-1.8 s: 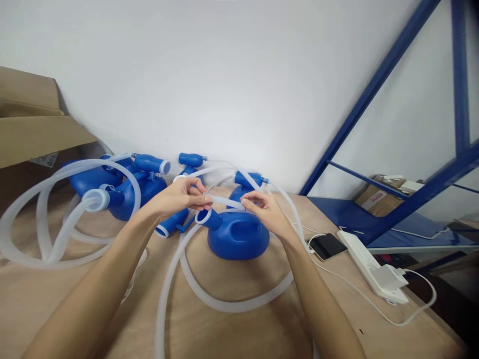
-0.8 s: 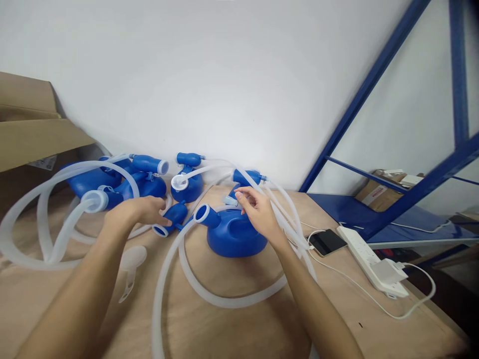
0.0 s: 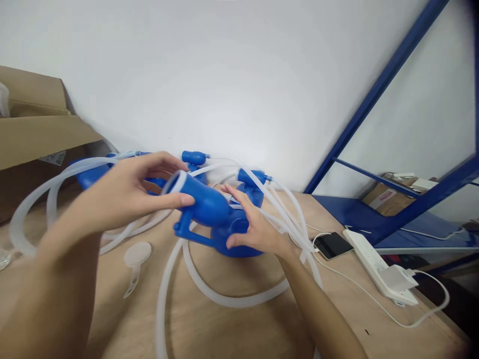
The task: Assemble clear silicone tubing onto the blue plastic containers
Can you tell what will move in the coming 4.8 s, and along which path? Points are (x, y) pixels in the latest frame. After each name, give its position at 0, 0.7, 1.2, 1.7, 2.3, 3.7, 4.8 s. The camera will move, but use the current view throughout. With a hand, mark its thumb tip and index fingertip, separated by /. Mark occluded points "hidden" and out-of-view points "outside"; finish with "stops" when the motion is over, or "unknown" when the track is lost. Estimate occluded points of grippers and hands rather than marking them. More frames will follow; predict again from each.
blue funnel cup with handle: (202, 202) (255, 197) (253, 203) (249, 212) (250, 212) (231, 193) (236, 204)
translucent lid with strap: (138, 256) (153, 252) (225, 188) (218, 199) (220, 211) (211, 194) (217, 197)
left hand: (196, 197)/(188, 174) (153, 258)/(164, 246) (236, 188)/(238, 184) (226, 195)/(239, 176) (231, 221)/(247, 191) (231, 200)/(220, 211) (233, 216)/(252, 196)
right hand: (219, 246)/(220, 185) (248, 213)/(252, 184) (245, 217)/(243, 186) (245, 234)/(239, 197) (248, 241)/(241, 194) (237, 208)/(248, 205) (248, 211)/(252, 203)

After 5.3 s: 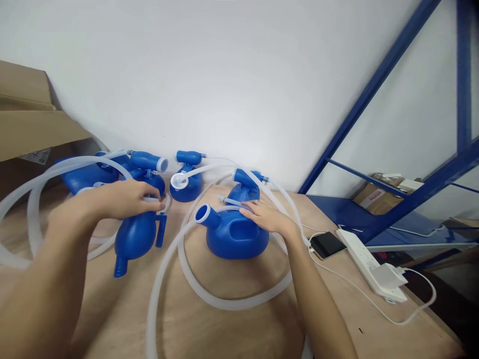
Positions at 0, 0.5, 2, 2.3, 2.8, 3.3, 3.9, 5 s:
blue funnel cup with handle: (137, 236) (152, 231) (160, 228) stops
long clear hose with cap: (232, 304) (232, 304) (237, 309) (235, 306) (232, 301) (236, 296) (238, 281) (240, 280)
left hand: (169, 203)/(158, 203) (181, 210)/(179, 204) unknown
right hand: (240, 208)/(238, 206) (248, 208)/(249, 198) (233, 207)/(232, 212) (230, 202)/(234, 210) (232, 204)/(236, 212) (233, 204)/(242, 213) (233, 205)/(243, 213) (236, 210)/(246, 217)

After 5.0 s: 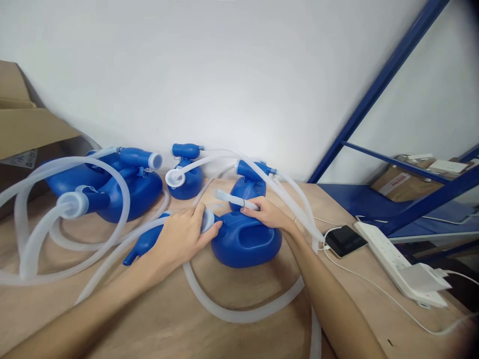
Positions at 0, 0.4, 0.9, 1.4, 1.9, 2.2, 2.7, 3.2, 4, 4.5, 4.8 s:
blue plastic jug with handle: (246, 240) (246, 238) (243, 238) (248, 243) (253, 247) (252, 247) (252, 249) stops
left hand: (219, 222)/(203, 216) (220, 231)/(212, 215) (224, 230)/(227, 214) (223, 217)/(230, 212) (220, 217)/(226, 221) (220, 219)/(224, 222) (222, 221)/(227, 223) (221, 220)/(227, 221) (221, 217)/(227, 219) (220, 212)/(214, 219) (219, 216)/(216, 204)
right hand: (239, 209)/(250, 216) (238, 212)/(245, 218) (237, 212)/(247, 218) (239, 210)/(249, 215) (226, 216)/(237, 217) (226, 223)/(231, 220) (227, 224)/(230, 220) (226, 225)/(229, 220) (225, 226)/(225, 221) (225, 222)/(226, 218) (222, 220)/(227, 218)

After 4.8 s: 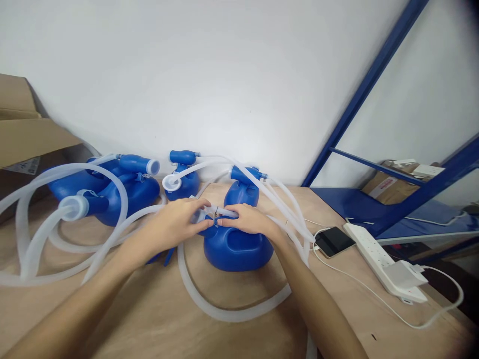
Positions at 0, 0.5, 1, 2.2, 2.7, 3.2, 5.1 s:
blue funnel cup with handle: (156, 257) (151, 249) (93, 219) (196, 200) (193, 223) (208, 214) (151, 254)
translucent lid with strap: hidden hidden (46, 175) (149, 191) (138, 216) (165, 214) (122, 262)
long clear hose with cap: (235, 315) (237, 317) (236, 317) (235, 316) (218, 298) (232, 301) (142, 192)
blue plastic jug with handle: (238, 246) (232, 237) stops
left hand: (211, 217)/(210, 206) (179, 228)/(174, 215) (41, 210)/(93, 151) (158, 187)/(158, 173) (134, 197)/(152, 178) (174, 192)/(173, 184) outside
right hand: (215, 221)/(220, 220) (239, 189)/(230, 182) (233, 209)/(224, 200) (234, 205)/(232, 206) (245, 211)/(228, 214) (239, 199)/(229, 212) unknown

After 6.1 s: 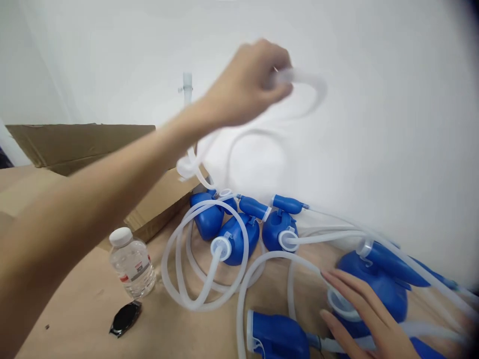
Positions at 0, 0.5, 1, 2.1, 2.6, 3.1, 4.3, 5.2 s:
long clear hose with cap: (299, 80) outside outside (447, 224) (312, 20) outside (206, 116) (165, 150)
large open cardboard box: (112, 179) (112, 179) (112, 179) (112, 179) (112, 179) (112, 179) (108, 187) (122, 186)
left hand: (289, 81)/(283, 90) outside (330, 239)/(321, 230) (293, 238)/(282, 208) (213, 135)/(204, 118) (114, 105)/(105, 102) (115, 170)/(113, 169) (98, 191)/(99, 182)
right hand: (327, 310)/(318, 274) (264, 236)/(282, 208) (338, 216)/(346, 230) (304, 209)/(322, 215) (189, 62)/(191, 116) (89, 161)/(122, 159) (147, 232)/(154, 228) (114, 208)/(119, 190)

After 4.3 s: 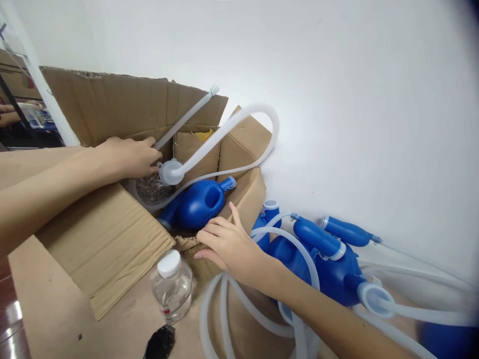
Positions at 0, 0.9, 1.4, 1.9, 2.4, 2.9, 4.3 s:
long clear hose with cap: (251, 110) (199, 144) (199, 144) (199, 144) (199, 144) hidden hidden
large open cardboard box: (153, 189) (160, 183) (266, 197) stops
left hand: (158, 166)/(155, 164) (141, 191)/(138, 176) unknown
right hand: (193, 254)/(200, 247) (158, 218)/(163, 192) unknown

